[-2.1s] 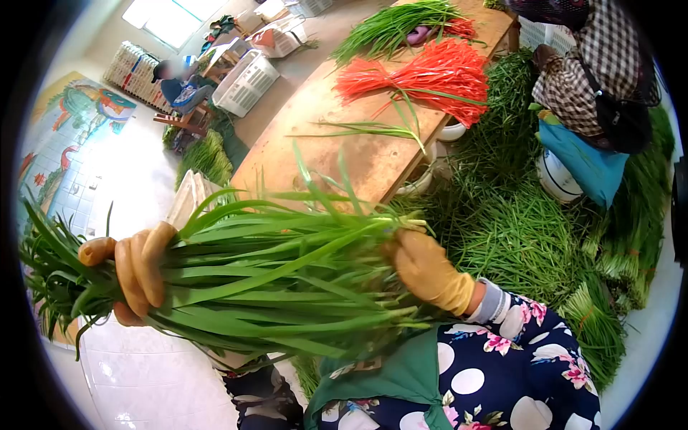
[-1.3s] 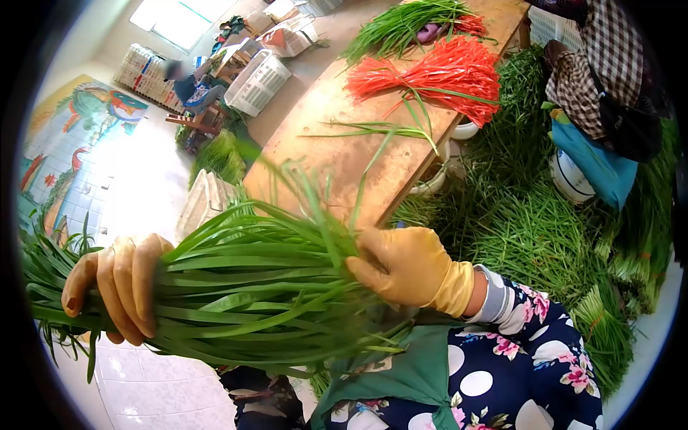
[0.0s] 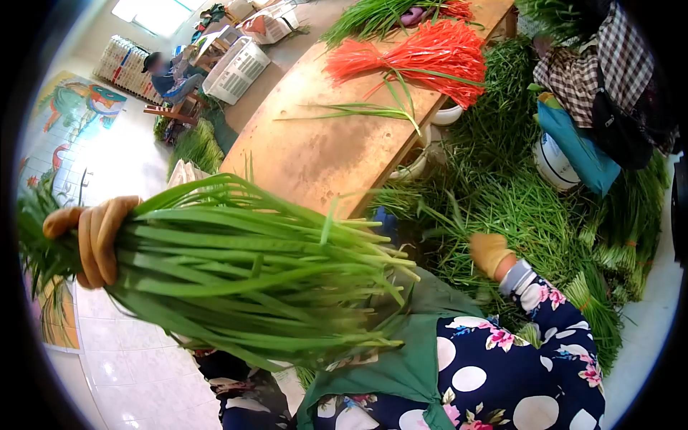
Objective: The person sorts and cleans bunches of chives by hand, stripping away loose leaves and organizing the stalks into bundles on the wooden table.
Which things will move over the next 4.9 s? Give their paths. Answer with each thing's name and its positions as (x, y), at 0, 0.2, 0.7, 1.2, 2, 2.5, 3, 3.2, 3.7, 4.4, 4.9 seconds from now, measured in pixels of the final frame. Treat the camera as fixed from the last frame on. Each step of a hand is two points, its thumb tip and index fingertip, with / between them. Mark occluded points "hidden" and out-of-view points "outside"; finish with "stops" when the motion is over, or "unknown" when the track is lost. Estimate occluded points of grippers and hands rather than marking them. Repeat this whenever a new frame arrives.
bunch of green chives: (220, 263) (224, 256) (221, 252) (237, 230) (238, 216) (239, 212) (244, 203) (224, 212) (250, 203) (259, 203) (255, 192)
left hand: (75, 275)/(54, 233) (88, 260)/(67, 196) (93, 229)/(88, 170) (137, 158)/(153, 127) (153, 160)/(164, 159) (159, 154)/(171, 147) (160, 150)/(167, 145) (144, 163)/(153, 158) (175, 155)/(179, 144) (174, 158)/(180, 154) (178, 154)/(186, 155)
right hand: (472, 251)/(478, 252) (437, 210)/(433, 196) (425, 216)/(408, 201) (375, 220)/(340, 234) (436, 234)/(419, 203) (378, 231)/(376, 225) (343, 235)/(352, 230) (312, 217)/(320, 226) (431, 233)/(439, 233) (380, 185)/(368, 175) (338, 235)/(349, 216)

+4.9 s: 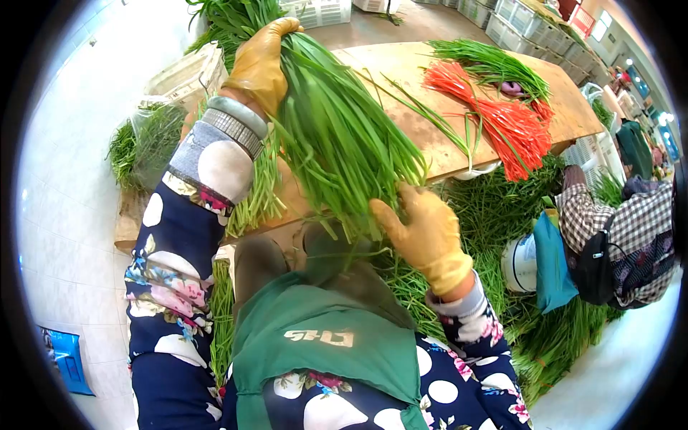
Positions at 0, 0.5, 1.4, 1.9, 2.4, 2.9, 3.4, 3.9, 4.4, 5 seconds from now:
bunch of green chives: (328, 113) (333, 113) (360, 136) (356, 142) (343, 144) (343, 144) (339, 142) stops
left hand: (293, 20)/(298, 28) (320, 19)/(325, 32) (344, 45)/(354, 49) (334, 57)/(340, 55) (318, 52)/(323, 60) (312, 54)/(315, 62) (313, 53)/(316, 62) (312, 53)/(315, 59) (303, 54)/(306, 64) (297, 58)/(299, 70)
right hand: (385, 204)/(400, 195) (412, 176)/(408, 161) (438, 207)/(432, 195) (451, 265)/(449, 264) (422, 242)/(444, 188) (493, 270)/(490, 276) (436, 181)/(439, 181) (404, 222)/(389, 195) (390, 192)/(364, 161) (398, 216)/(394, 212)

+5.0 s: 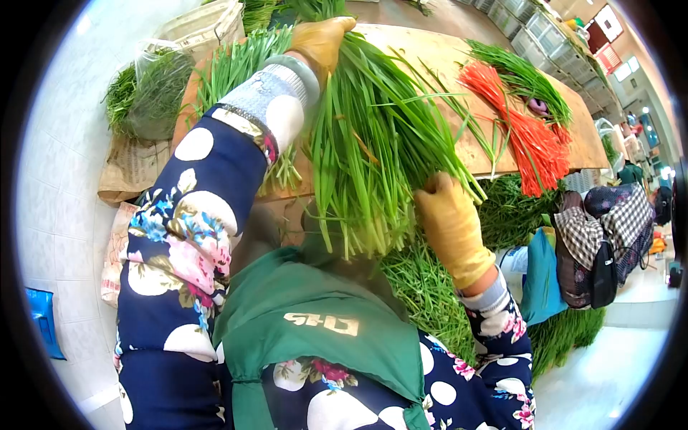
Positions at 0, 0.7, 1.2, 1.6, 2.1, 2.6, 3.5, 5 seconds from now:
left hand: (357, 18)/(351, 31) (352, 17)/(346, 28) (359, 12)/(355, 28) (357, 17)/(347, 30) (355, 16)/(352, 30) (353, 17)/(350, 29) (363, 24)/(359, 33) (346, 32)/(341, 40)
right hand: (427, 207)/(424, 202) (383, 225)/(407, 190) (406, 178)/(395, 173) (401, 207)/(392, 185) (396, 211)/(391, 189) (395, 211)/(386, 197) (459, 284)/(465, 265) (450, 275)/(448, 274)

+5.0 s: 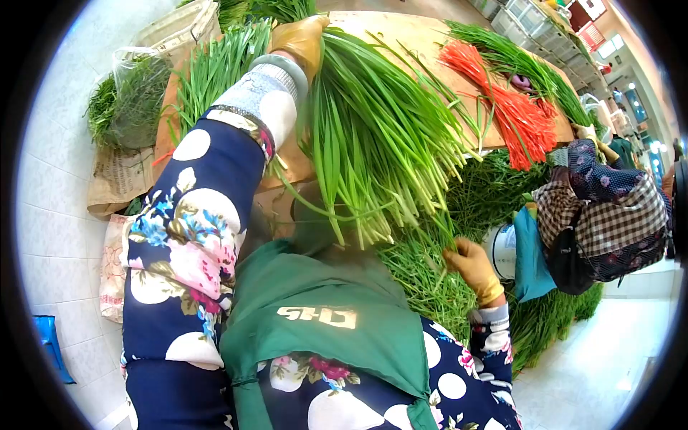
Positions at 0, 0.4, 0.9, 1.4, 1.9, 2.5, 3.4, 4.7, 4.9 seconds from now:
bunch of green chives: (363, 110) (361, 111) (357, 106) (357, 115) (356, 111) (357, 118) (355, 123) (336, 119) (332, 116)
left hand: (324, 20)/(319, 28) (320, 20)/(318, 27) (316, 19)/(321, 32) (329, 20)/(339, 31) (326, 17)/(334, 24) (331, 13)/(336, 23) (338, 20)/(344, 29) (306, 21)/(314, 29) (299, 20)/(307, 29)
right hand: (445, 254)/(443, 252) (426, 240)/(420, 210) (384, 201)/(374, 166) (419, 237)/(415, 232) (384, 215)/(396, 220) (368, 216)/(364, 211) (345, 229)/(335, 209) (402, 241)/(400, 237) (359, 196)/(367, 205)

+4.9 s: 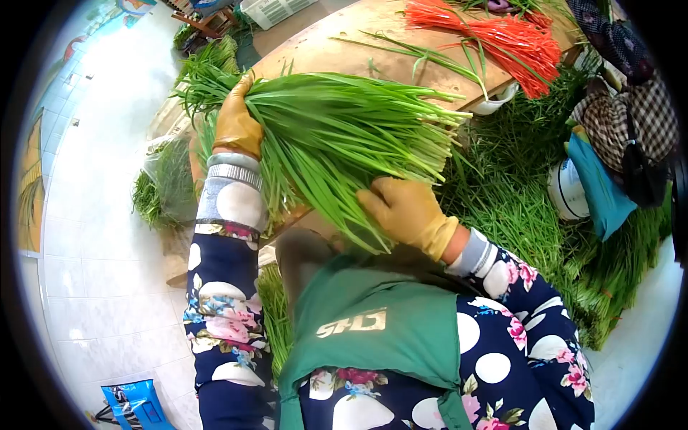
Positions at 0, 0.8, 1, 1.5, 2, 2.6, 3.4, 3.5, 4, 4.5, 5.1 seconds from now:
bunch of green chives: (323, 134) (351, 118) (361, 117) (356, 119) (359, 128) (358, 143) (341, 134) (339, 134) (333, 134) (323, 132) (327, 136)
left hand: (245, 74)/(257, 76) (276, 66)/(281, 79) (291, 69)/(302, 80) (290, 80)/(293, 92) (290, 80)/(292, 92) (287, 84)/(299, 89) (270, 72)/(283, 73) (269, 71)/(281, 72) (254, 70)/(273, 70) (245, 70)/(268, 67) (225, 80)/(247, 65)
right hand: (367, 201)/(383, 205) (400, 201)/(367, 171) (397, 187)/(355, 154) (376, 176)/(373, 171) (509, 250)/(513, 246) (371, 217)/(361, 212) (361, 210)/(370, 195) (376, 224)/(383, 212) (461, 183)/(460, 173) (403, 157)/(415, 140) (433, 161)/(433, 148)

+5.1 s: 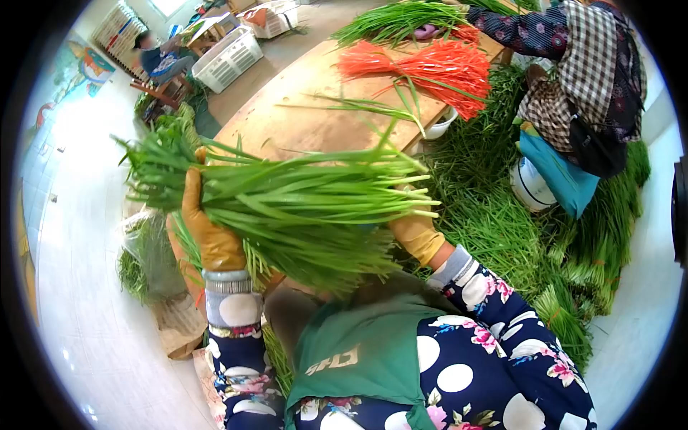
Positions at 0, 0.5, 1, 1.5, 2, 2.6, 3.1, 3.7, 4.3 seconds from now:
bunch of green chives: (285, 206) (310, 213) (287, 235) (273, 250) (266, 250) (265, 258) (277, 262) (266, 271) (261, 275)
left hand: (191, 172)/(206, 155) (215, 164)/(227, 150) (177, 192)/(191, 182) (160, 212)/(166, 202) (159, 220)/(167, 203) (158, 229)/(165, 214) (156, 244)/(162, 228) (138, 258)/(133, 246) (136, 272)/(129, 268)
right hand: (386, 204)/(383, 192) (438, 232)/(433, 222) (436, 248)/(430, 225) (422, 282)/(426, 277) (386, 253)/(375, 229) (431, 249)/(416, 234) (390, 279)/(389, 262) (400, 309)/(406, 291) (444, 271)/(445, 267)

